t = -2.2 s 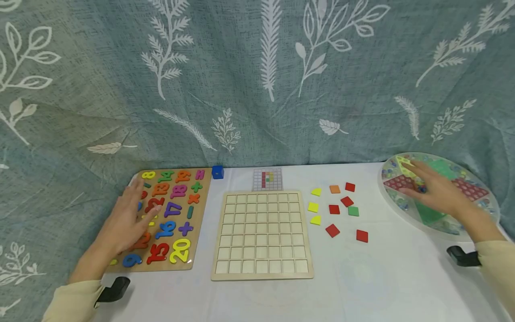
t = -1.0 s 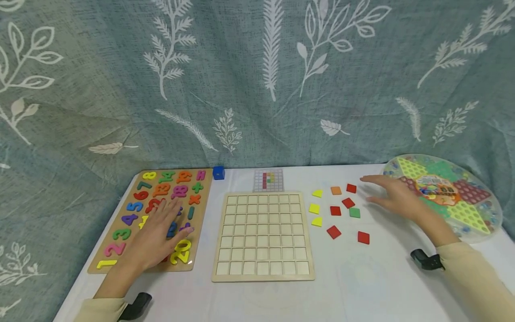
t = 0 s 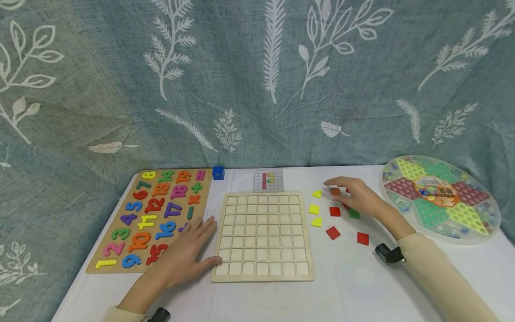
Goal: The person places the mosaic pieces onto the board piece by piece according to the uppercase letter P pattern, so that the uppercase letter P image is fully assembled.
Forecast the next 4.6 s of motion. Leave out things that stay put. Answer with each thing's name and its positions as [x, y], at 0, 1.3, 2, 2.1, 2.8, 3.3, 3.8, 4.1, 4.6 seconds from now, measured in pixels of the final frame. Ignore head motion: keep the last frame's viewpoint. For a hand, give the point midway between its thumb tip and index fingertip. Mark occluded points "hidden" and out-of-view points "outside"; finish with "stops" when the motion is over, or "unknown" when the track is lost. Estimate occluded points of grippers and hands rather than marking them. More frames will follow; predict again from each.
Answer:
yellow mosaic piece: [317, 194] [317, 194] [320, 190] [320, 190] [320, 185] [315, 192] [302, 197] [294, 200] [283, 206]
right hand: [316, 191] [302, 191] [304, 188] [304, 188] [304, 180] [298, 182] [286, 188] [279, 191] [267, 195]

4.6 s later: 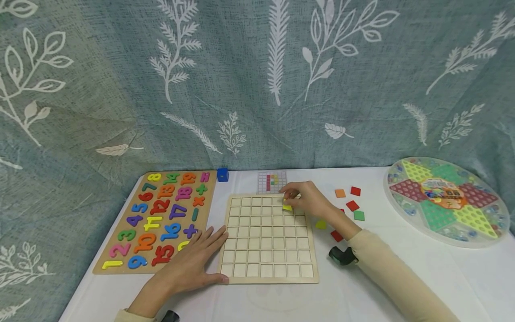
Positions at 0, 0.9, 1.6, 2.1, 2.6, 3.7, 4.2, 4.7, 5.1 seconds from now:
yellow mosaic piece: [287, 207] [278, 211] stops
right hand: [271, 197] [262, 201] [261, 203] [261, 202] [276, 186] [323, 189] stops

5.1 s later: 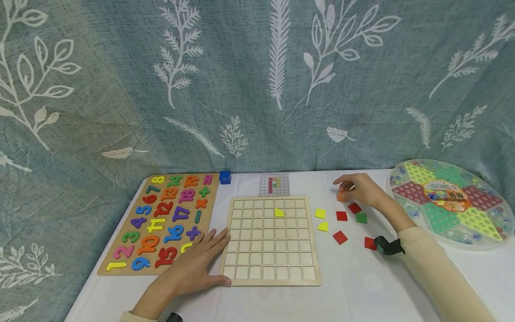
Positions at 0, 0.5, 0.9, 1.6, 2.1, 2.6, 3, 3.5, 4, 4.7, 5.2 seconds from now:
orange square mosaic tile: [342, 196] [328, 195] [316, 196] [287, 201] [269, 210] stops
right hand: [325, 190] [312, 188] [299, 188] [271, 194] [254, 202] [254, 205] [254, 206] [253, 205] [269, 193] [318, 182] [340, 185]

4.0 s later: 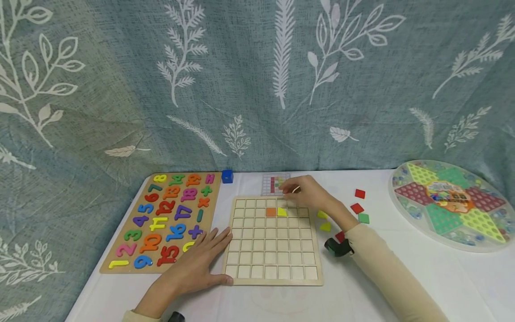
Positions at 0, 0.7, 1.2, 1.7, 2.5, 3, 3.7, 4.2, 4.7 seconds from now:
red square mosaic tile: [360, 193] [360, 193] [360, 193] [360, 193] [362, 196] [364, 199] [349, 195] [329, 194] [307, 194]
right hand: [272, 192] [320, 182] [342, 185] [344, 190] [347, 192] [348, 193] [334, 190] [315, 188] [293, 188]

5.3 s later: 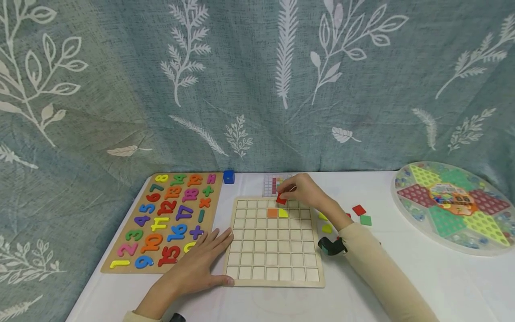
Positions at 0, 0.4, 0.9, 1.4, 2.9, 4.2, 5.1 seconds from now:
red square mosaic tile: [282, 199] [268, 207] [262, 214] stops
right hand: [268, 194] [253, 201] [246, 207] [247, 209] [308, 193] [343, 205] [347, 206]

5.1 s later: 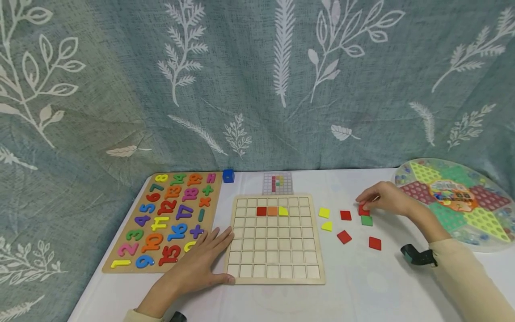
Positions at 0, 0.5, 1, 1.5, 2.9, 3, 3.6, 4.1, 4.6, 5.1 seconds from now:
red square mosaic tile: [364, 210] [356, 204] [336, 201] [312, 202] [274, 211] [272, 212] [260, 221] stops
right hand: [347, 204] [340, 198] [320, 196] [298, 196] [262, 204] [258, 206] [247, 214] stops

